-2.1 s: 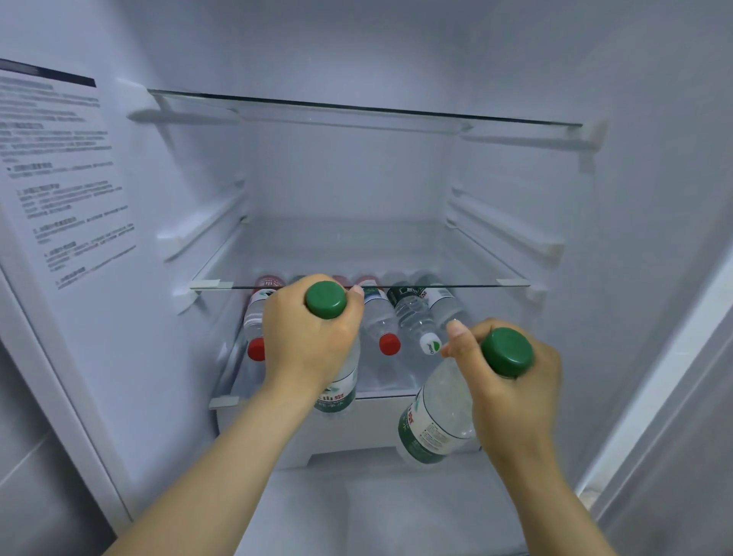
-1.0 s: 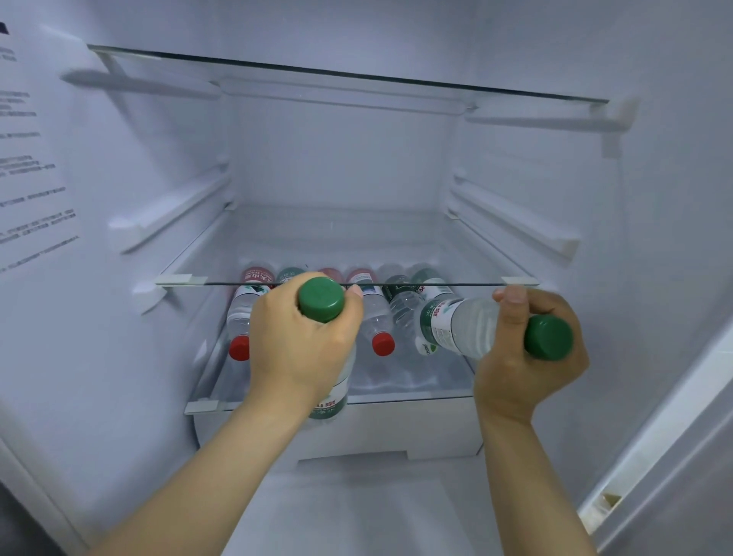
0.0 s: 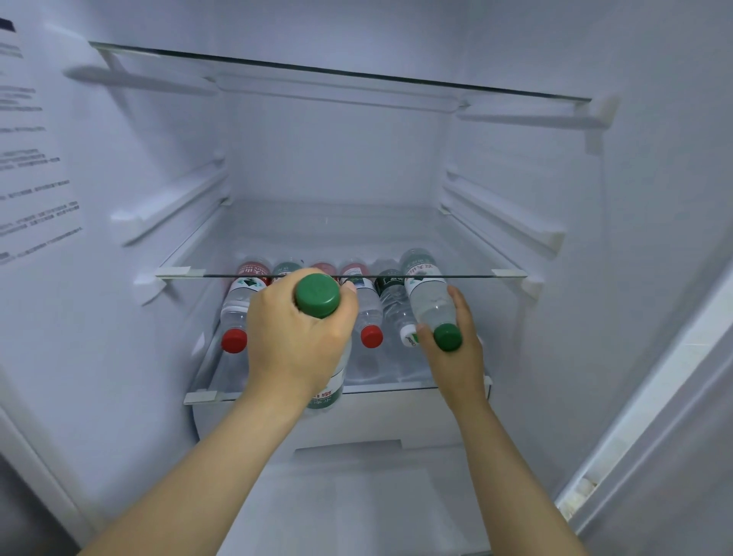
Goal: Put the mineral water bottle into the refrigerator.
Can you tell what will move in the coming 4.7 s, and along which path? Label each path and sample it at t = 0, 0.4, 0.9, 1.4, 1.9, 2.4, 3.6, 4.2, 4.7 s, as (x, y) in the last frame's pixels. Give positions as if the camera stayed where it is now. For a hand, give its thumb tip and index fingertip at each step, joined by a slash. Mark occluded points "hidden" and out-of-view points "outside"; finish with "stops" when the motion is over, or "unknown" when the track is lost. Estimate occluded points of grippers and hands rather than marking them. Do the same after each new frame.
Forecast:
green-capped water bottle: (429, 296) (434, 295) (423, 272) stops
green-capped water bottle: (324, 357) (326, 356) (327, 355) (325, 358) (327, 381) (376, 322) (395, 283) (389, 266) (386, 267)
left hand: (346, 279)/(336, 307) (347, 280)/(336, 305) (348, 280)/(336, 307) (348, 285)/(338, 308) (358, 319)/(310, 357) (377, 295)/(369, 280) (419, 333)/(406, 266) (390, 304)/(391, 266) (399, 332)/(400, 291)
right hand: (418, 326)/(450, 285) (434, 328)/(462, 317) (436, 309)/(447, 299) (423, 349)/(425, 343) (407, 385)/(416, 369) (408, 394)/(416, 368) stops

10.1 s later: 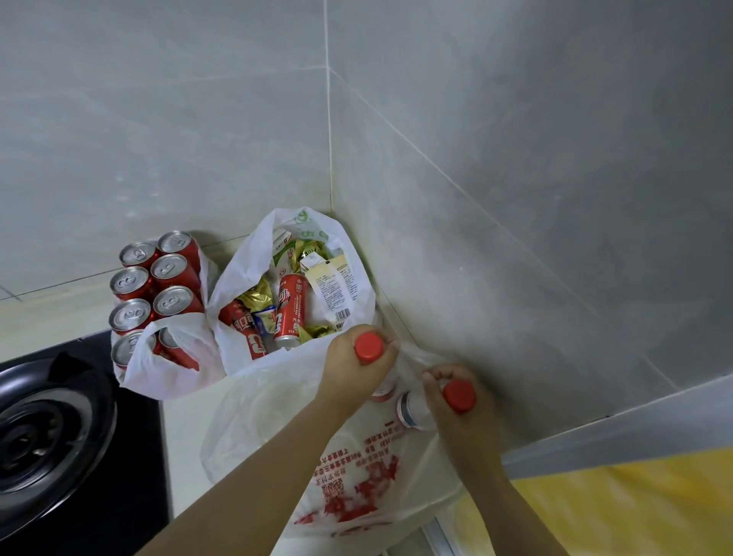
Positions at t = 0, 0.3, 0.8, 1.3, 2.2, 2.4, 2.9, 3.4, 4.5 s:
red-capped water bottle: (429, 405) (429, 408) (330, 370) outside hidden hidden hidden hidden hidden
red-capped water bottle: (378, 369) (346, 390) (195, 397) outside hidden hidden hidden hidden hidden
left hand: (395, 344)/(393, 347) (364, 346)/(359, 355) (189, 307)/(193, 338) unknown
right hand: (424, 379)/(428, 386) (420, 361)/(432, 388) (294, 289)/(316, 327) outside unknown

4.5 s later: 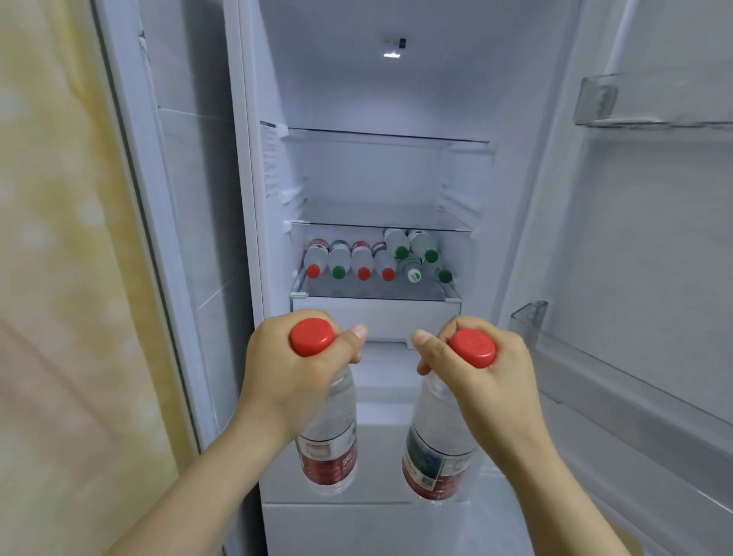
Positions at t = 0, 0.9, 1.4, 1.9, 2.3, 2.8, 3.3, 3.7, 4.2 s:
red-capped water bottle: (444, 426) (408, 313) (385, 297) (389, 280) (383, 250) (374, 243) (375, 254) (374, 248) (374, 241)
red-capped water bottle: (325, 418) (331, 324) stops
left hand: (361, 324)/(350, 357) (349, 280)/(344, 296) (344, 282)/(336, 302) (344, 287)/(337, 304) stops
right hand: (416, 330)/(435, 366) (390, 266)/(402, 285) (379, 259)/(385, 276) (389, 242)/(395, 261) (389, 225)/(388, 238) (371, 225)/(373, 237) (365, 270)/(371, 251) (370, 269)/(369, 243) (374, 262)/(383, 240)

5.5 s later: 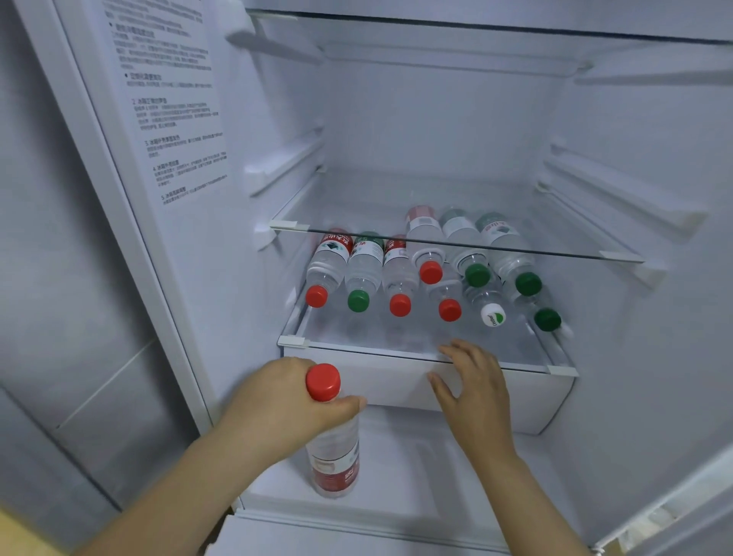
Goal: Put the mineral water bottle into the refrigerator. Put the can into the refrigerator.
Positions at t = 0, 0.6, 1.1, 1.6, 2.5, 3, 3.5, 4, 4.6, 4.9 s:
red-capped water bottle: (332, 439) (359, 421) (388, 297) (381, 276) (389, 237) (389, 238) (389, 238) (389, 238) hidden hidden
left hand: (365, 397)/(328, 399) (365, 405)/(350, 377) (406, 329)/(378, 267) (384, 324)/(382, 279) (396, 272)/(384, 228) (391, 321)/(375, 268) (406, 376)/(401, 332) (569, 492)/(598, 434) unknown
right hand: (433, 378)/(440, 352) (432, 378)/(439, 353) (432, 378)/(439, 353) (434, 379)/(439, 354) (428, 382)/(439, 354) (427, 381)/(438, 355) (454, 376)/(456, 345) outside/(693, 499) unknown

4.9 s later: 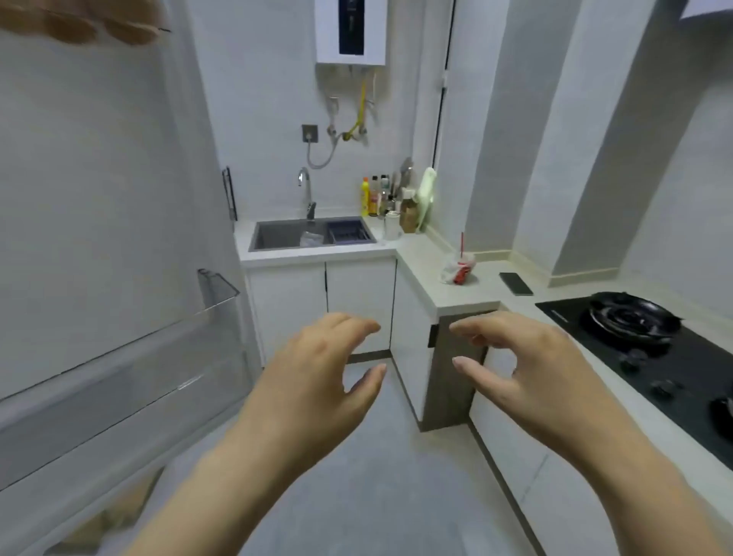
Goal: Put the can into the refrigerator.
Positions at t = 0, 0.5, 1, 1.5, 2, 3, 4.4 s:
left hand: (394, 360)/(392, 315) (723, 397)/outside outside outside outside outside outside
right hand: (452, 362)/(443, 327) outside outside outside outside outside outside

